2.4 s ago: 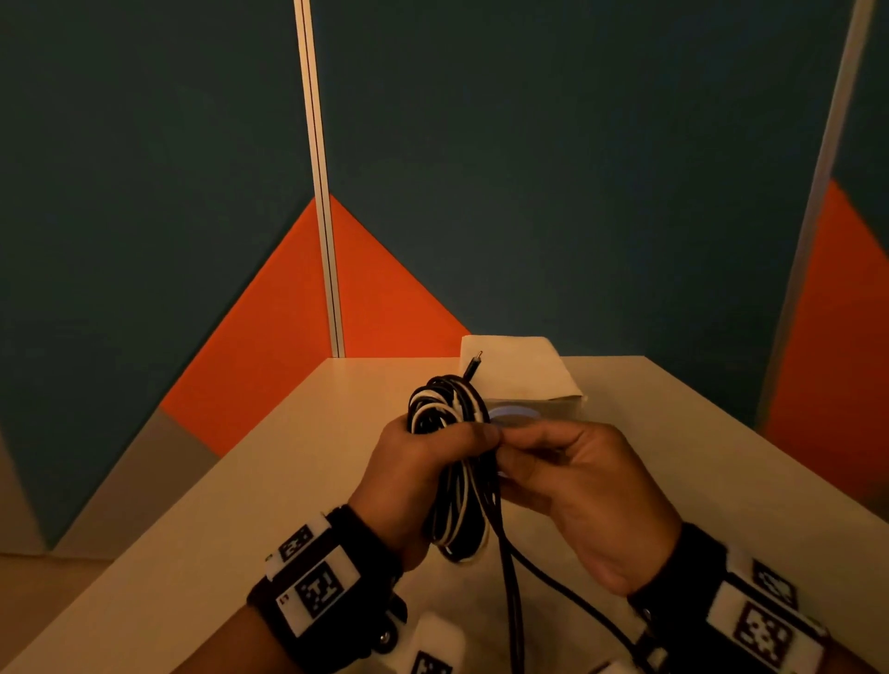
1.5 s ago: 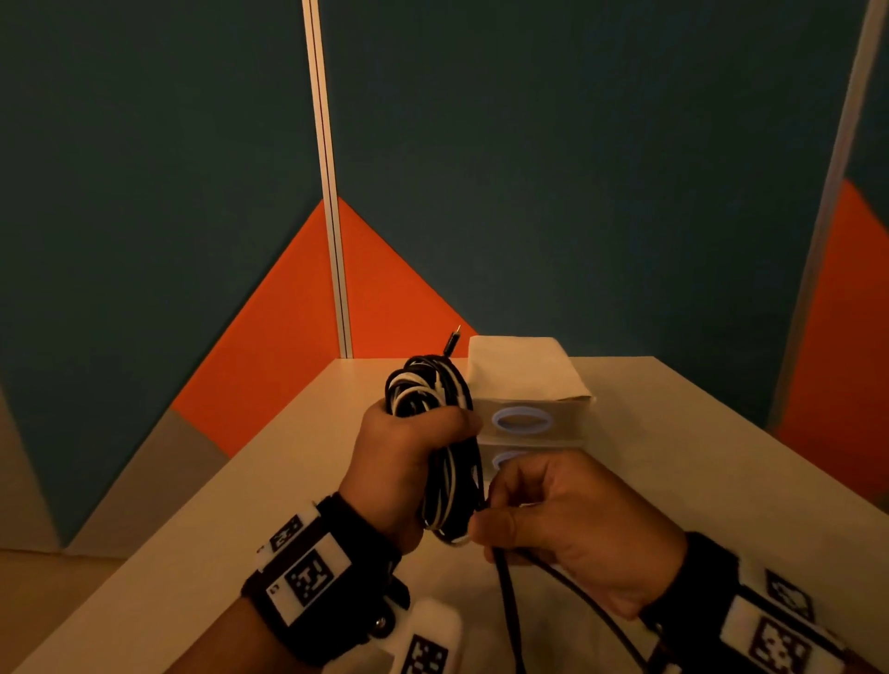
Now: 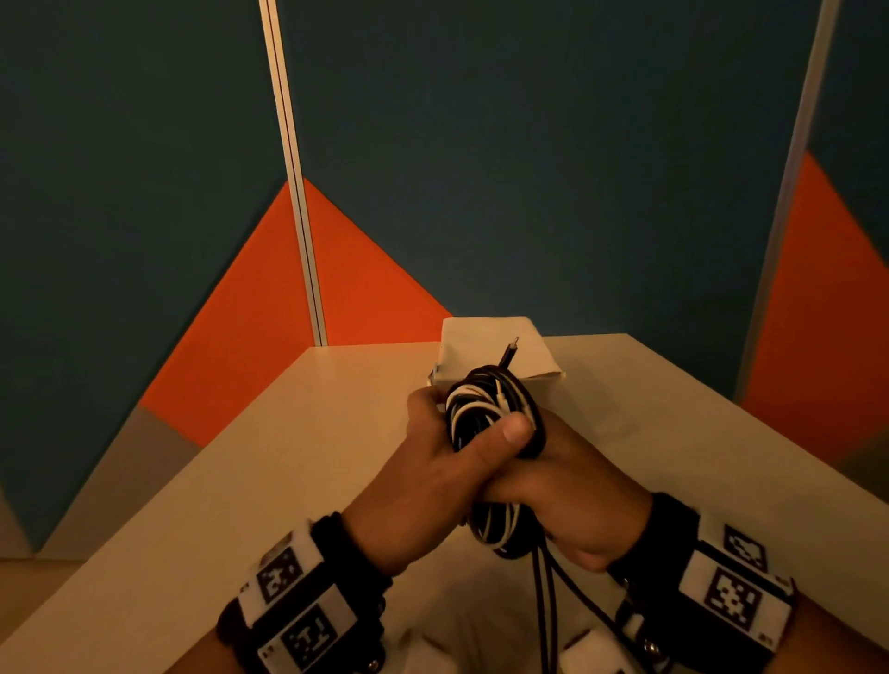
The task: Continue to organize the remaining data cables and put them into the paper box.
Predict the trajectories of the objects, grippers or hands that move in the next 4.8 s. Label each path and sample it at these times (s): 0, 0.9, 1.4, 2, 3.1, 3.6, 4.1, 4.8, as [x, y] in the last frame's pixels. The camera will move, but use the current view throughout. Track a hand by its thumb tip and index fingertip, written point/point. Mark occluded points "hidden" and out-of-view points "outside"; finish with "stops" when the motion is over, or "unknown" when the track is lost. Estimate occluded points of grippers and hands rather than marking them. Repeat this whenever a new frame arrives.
bundle of black and white data cables: [497, 460] [513, 517] [513, 530] [471, 479] [389, 396] [420, 416] [434, 421] [408, 402]
left hand: [524, 414]/[483, 384] [524, 488]/[570, 415] [516, 532]/[571, 425] [487, 495]/[480, 427] [428, 411]/[399, 403] [467, 413]/[487, 415] [495, 440]/[488, 420] [453, 406]/[472, 394]
right hand: [462, 471]/[437, 427] [468, 518]/[441, 502] [483, 534]/[452, 501] [500, 386]/[450, 406] [485, 413]/[453, 425] [470, 428]/[458, 468] [471, 435]/[435, 428] [452, 453]/[448, 503]

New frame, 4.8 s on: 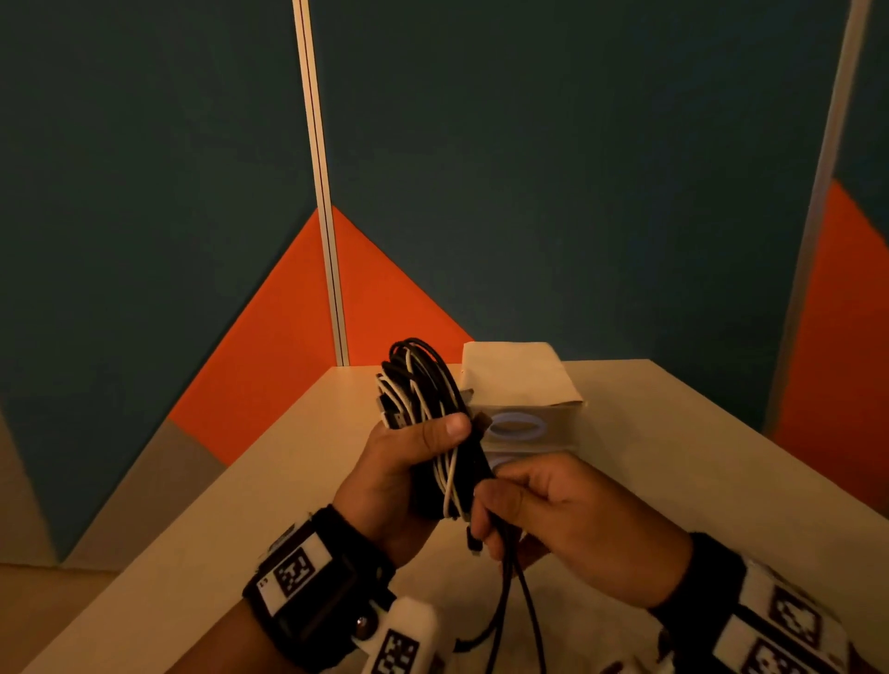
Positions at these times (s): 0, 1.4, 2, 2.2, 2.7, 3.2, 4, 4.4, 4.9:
bundle of black and white data cables: [435, 431] [437, 440] [484, 457] [490, 454] [518, 456] [522, 497] [475, 461] [426, 417] [428, 442]
left hand: [480, 438]/[496, 424] [479, 444]/[480, 445] [530, 455]/[534, 428] [544, 458]/[535, 436] [532, 559]/[439, 309] [525, 605]/[536, 408] [474, 482]/[463, 437] [467, 451]/[440, 399] [474, 442]/[466, 427]
right hand: [477, 483]/[472, 533] [457, 537]/[484, 490] [445, 556]/[477, 385] [452, 538]/[459, 409] [504, 497]/[477, 431] [492, 523]/[471, 517] [483, 488]/[463, 444] [532, 417]/[489, 431] [505, 468]/[482, 472]

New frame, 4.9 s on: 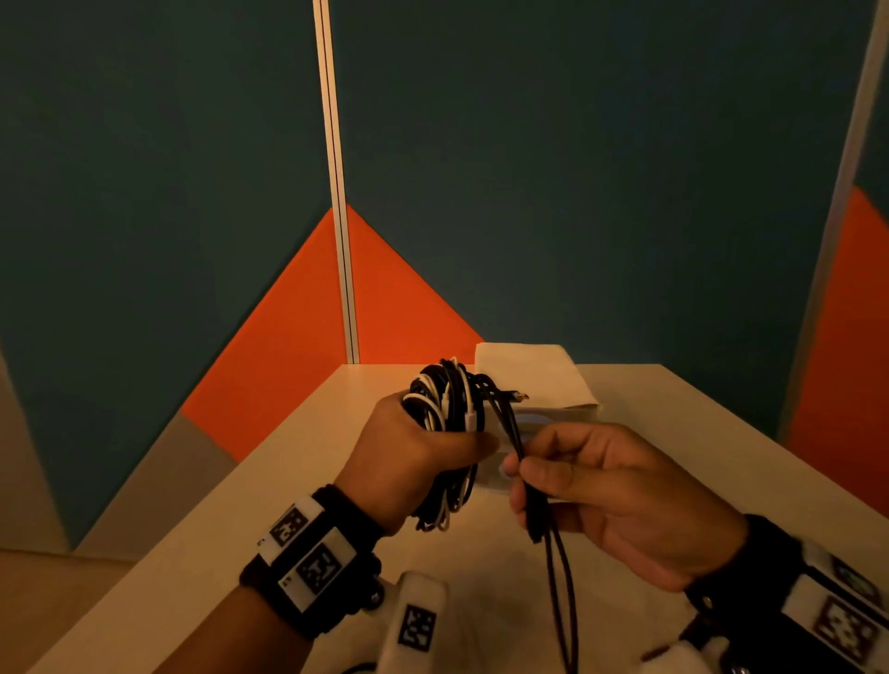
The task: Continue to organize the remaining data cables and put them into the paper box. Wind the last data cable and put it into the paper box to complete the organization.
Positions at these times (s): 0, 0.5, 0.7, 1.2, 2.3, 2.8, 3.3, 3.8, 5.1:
bundle of black and white data cables: [447, 441] [474, 464] [486, 477] [460, 453] [519, 478] [558, 483] [557, 523] [572, 511] [543, 537]
left hand: [491, 441]/[484, 427] [536, 468]/[535, 448] [552, 485]/[549, 438] [502, 449]/[512, 447] [577, 481]/[563, 453] [534, 562]/[522, 347] [559, 561]/[546, 378] [500, 585]/[568, 401] [536, 548]/[543, 493]
right hand: [526, 468]/[502, 472] [508, 496]/[503, 464] [498, 510]/[487, 483] [472, 535]/[496, 522] [495, 538]/[477, 478] [533, 508]/[495, 491] [538, 567]/[490, 554] [555, 538]/[501, 527] [540, 494]/[480, 513]

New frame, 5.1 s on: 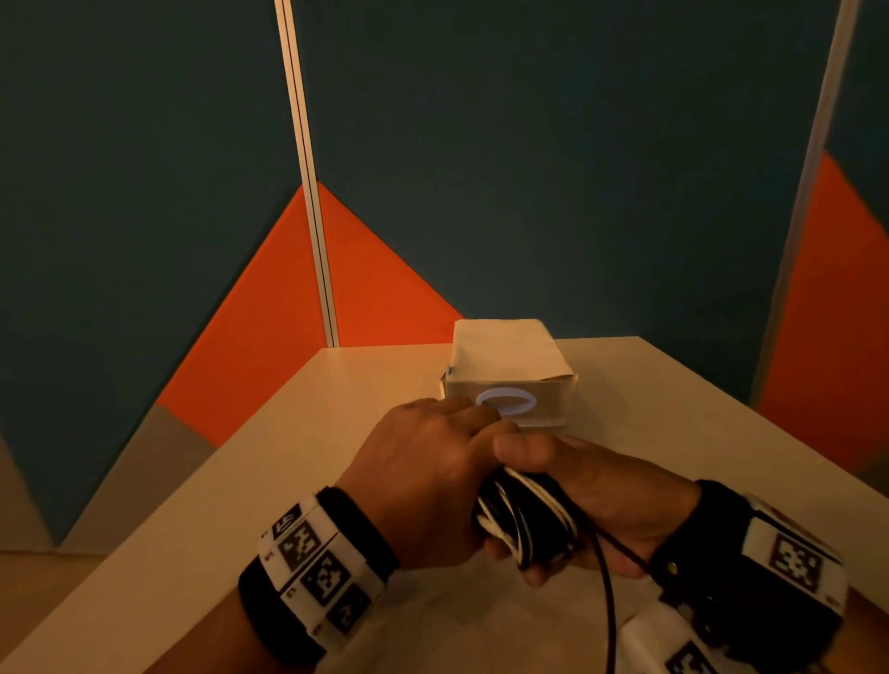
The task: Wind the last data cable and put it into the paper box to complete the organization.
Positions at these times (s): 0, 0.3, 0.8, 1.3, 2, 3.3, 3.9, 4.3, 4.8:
bundle of black and white data cables: [514, 506] [506, 507] [420, 399] [422, 405] [440, 416] [445, 423] [470, 440] [464, 437] [462, 432]
left hand: [510, 518]/[517, 463] [509, 497]/[506, 452] [434, 436]/[416, 404] [467, 421]/[465, 375] [485, 426]/[500, 397] [485, 428]/[501, 406] [522, 460]/[534, 408] [512, 447]/[523, 398] [509, 455]/[527, 413]
right hand: [503, 462]/[451, 486] [502, 475]/[448, 453] [513, 399]/[497, 434] [479, 434]/[473, 478] [477, 443]/[489, 456] [525, 392]/[487, 379] [501, 418]/[476, 408] [499, 424]/[475, 413] [485, 425]/[480, 408]

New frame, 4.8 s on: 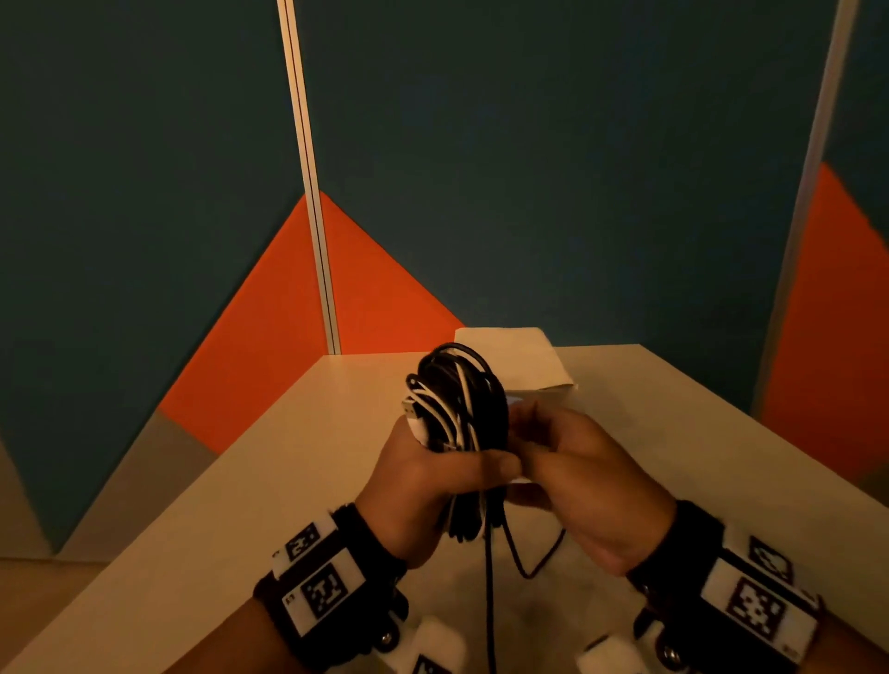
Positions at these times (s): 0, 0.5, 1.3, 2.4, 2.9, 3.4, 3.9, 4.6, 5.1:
bundle of black and white data cables: [463, 442] [402, 403] [437, 446] [502, 501] [487, 468] [465, 443] [454, 449] [463, 456] [446, 435]
left hand: [509, 466]/[527, 423] [458, 408]/[440, 395] [490, 472]/[477, 451] [513, 557]/[522, 518] [504, 521]/[515, 446] [498, 486]/[489, 425] [486, 480]/[507, 428] [503, 473]/[515, 405] [489, 440]/[489, 400]
right hand: [486, 436]/[481, 418] [450, 515]/[460, 496] [493, 549]/[465, 507] [527, 463]/[506, 454] [543, 399]/[511, 407] [522, 404]/[501, 397] [512, 443]/[493, 421] [511, 443]/[490, 417] [506, 428]/[482, 397]

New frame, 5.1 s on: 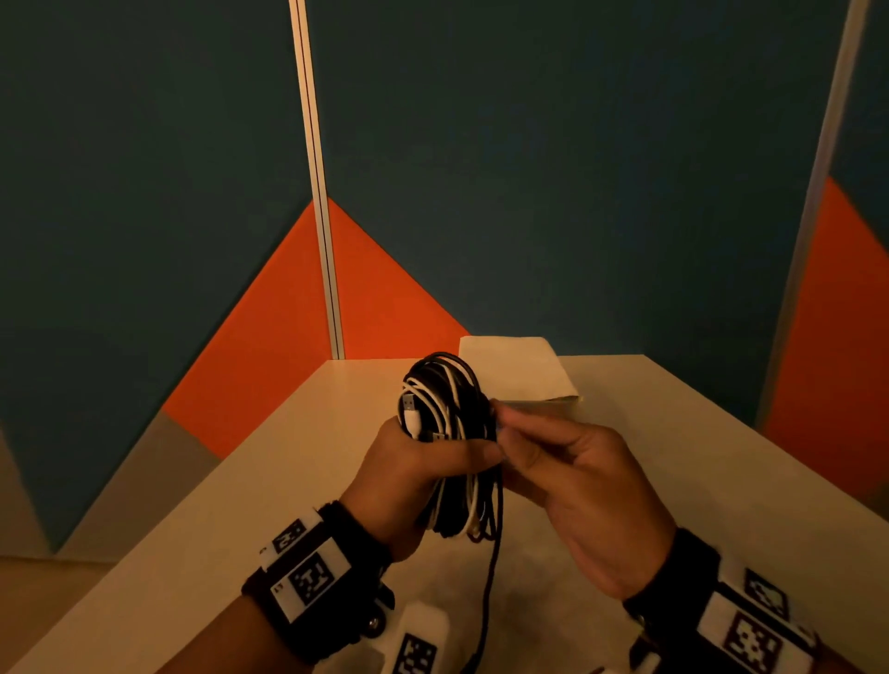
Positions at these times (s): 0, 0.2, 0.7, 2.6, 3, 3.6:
bundle of black and white data cables: [453, 446] [450, 448] [446, 441] [525, 476] [532, 462] [565, 444]
left hand: [496, 452]/[495, 412] [497, 445]/[503, 409] [494, 449]/[499, 428] [562, 511]/[514, 406] unknown
right hand: [513, 441]/[489, 409] [501, 454]/[475, 409] [474, 473]/[475, 386] unknown

